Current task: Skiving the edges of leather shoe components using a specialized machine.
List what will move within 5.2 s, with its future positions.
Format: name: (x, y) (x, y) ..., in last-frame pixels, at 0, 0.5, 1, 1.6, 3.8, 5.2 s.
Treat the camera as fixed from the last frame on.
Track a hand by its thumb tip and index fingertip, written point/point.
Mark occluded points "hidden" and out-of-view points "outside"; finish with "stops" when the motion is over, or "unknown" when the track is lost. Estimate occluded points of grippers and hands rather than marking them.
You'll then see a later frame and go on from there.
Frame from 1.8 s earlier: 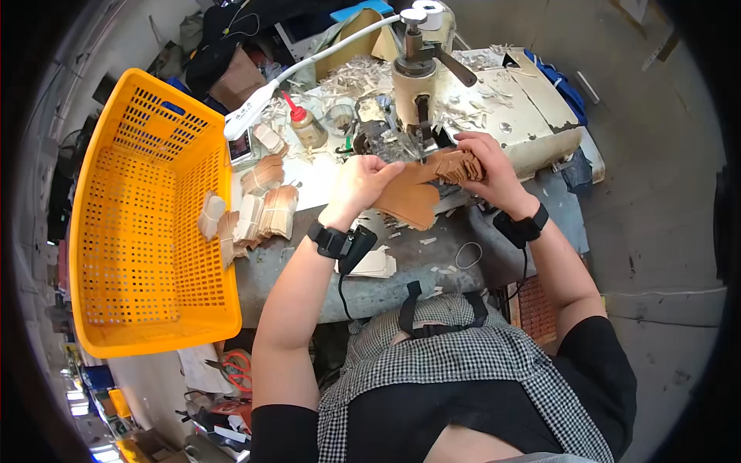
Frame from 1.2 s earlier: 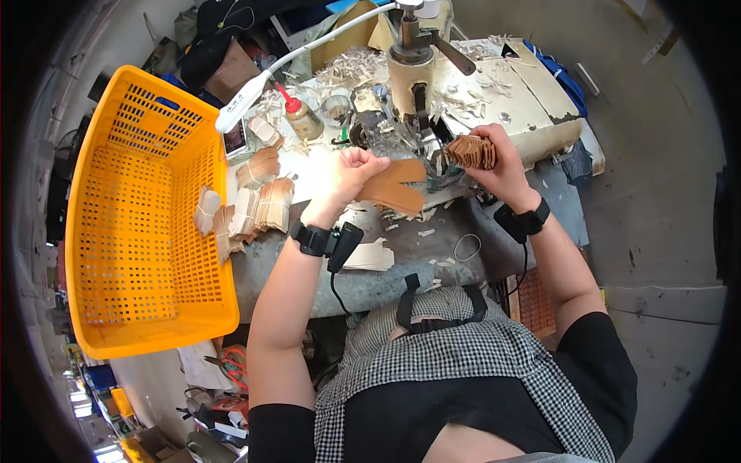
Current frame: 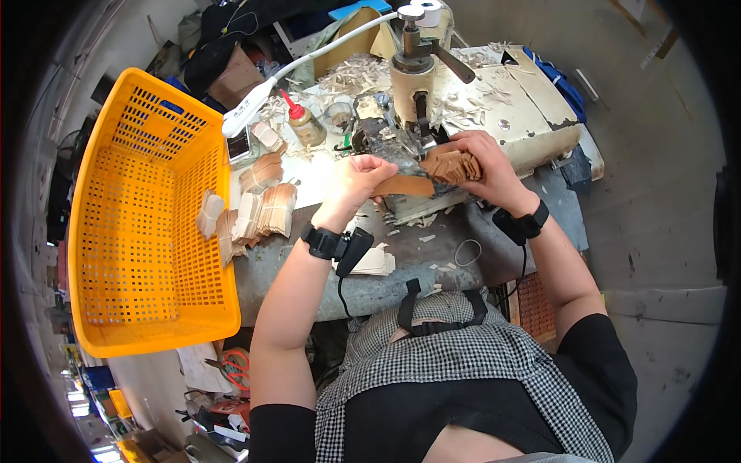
stack of tan leather pieces: (453, 166) (472, 160) (454, 168) (539, 185) (519, 176) (505, 94)
left hand: (396, 167)/(391, 171) (383, 168)/(379, 167) (401, 170)/(396, 170) (491, 195)/(500, 197) (491, 236)/(491, 214) (378, 284)/(381, 276)
right hand: (463, 176)/(459, 147) (473, 175)/(476, 145) (465, 176)/(465, 149) (538, 172)/(506, 150) (506, 189)/(496, 155) (501, 114)/(507, 89)

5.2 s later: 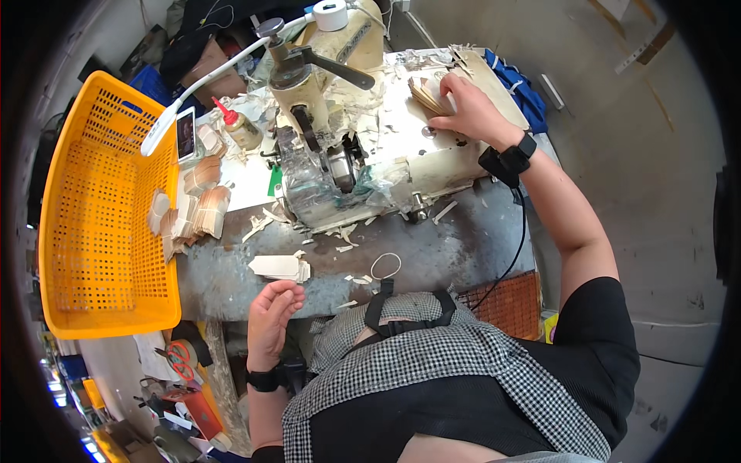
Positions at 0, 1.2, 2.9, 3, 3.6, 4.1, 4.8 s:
stack of tan leather pieces: (280, 267) (301, 265) (305, 221) (305, 219) (300, 221) (334, 280) (307, 215)
left hand: (287, 292)/(292, 284) (284, 273)/(288, 256) (303, 215)/(330, 196) (304, 214)/(330, 195) (311, 222)/(321, 202) (353, 301)/(364, 283) (305, 215)/(315, 200)
right hand: (434, 120)/(444, 93) (393, 262)/(392, 253) (311, 253)/(311, 236) (312, 252)/(313, 234) (328, 243)/(318, 223) (318, 274)/(303, 251) (314, 255)/(316, 238)

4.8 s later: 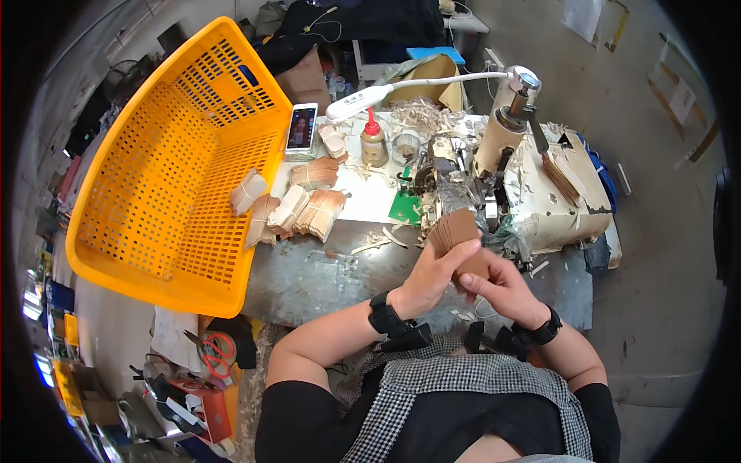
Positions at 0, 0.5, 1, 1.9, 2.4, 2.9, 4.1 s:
stack of tan leather pieces: (460, 242) (466, 257) (477, 255) (485, 256) (486, 256) (476, 260) (480, 234)
left hand: (468, 241)/(470, 231) (465, 234)/(462, 214) (457, 213)/(462, 206) (393, 161)/(397, 151) (463, 260)/(495, 227) (460, 245)/(477, 233) (449, 239)/(473, 222)
right hand: (464, 280)/(461, 265) (466, 278)/(479, 246) (481, 282)/(493, 241) (492, 267)/(497, 243) (489, 254)/(490, 240) (480, 257)/(485, 249) (478, 246)/(485, 239)

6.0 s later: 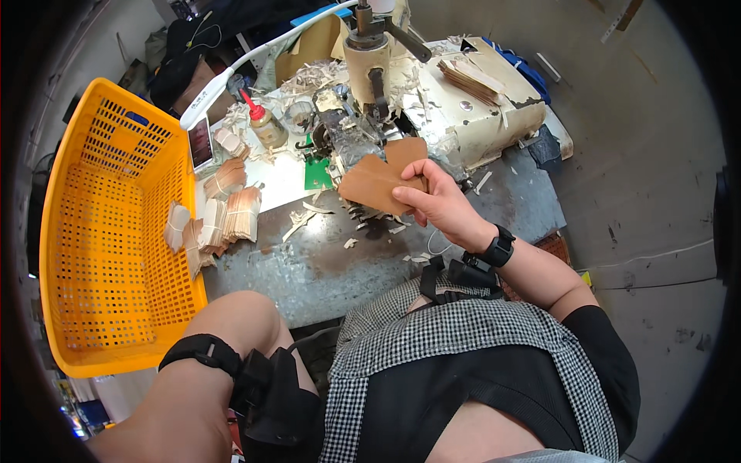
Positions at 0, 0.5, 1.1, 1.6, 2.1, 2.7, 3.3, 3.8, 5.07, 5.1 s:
stack of tan leather pieces: (383, 177) (383, 178) (382, 178) (396, 179) (394, 174) stops

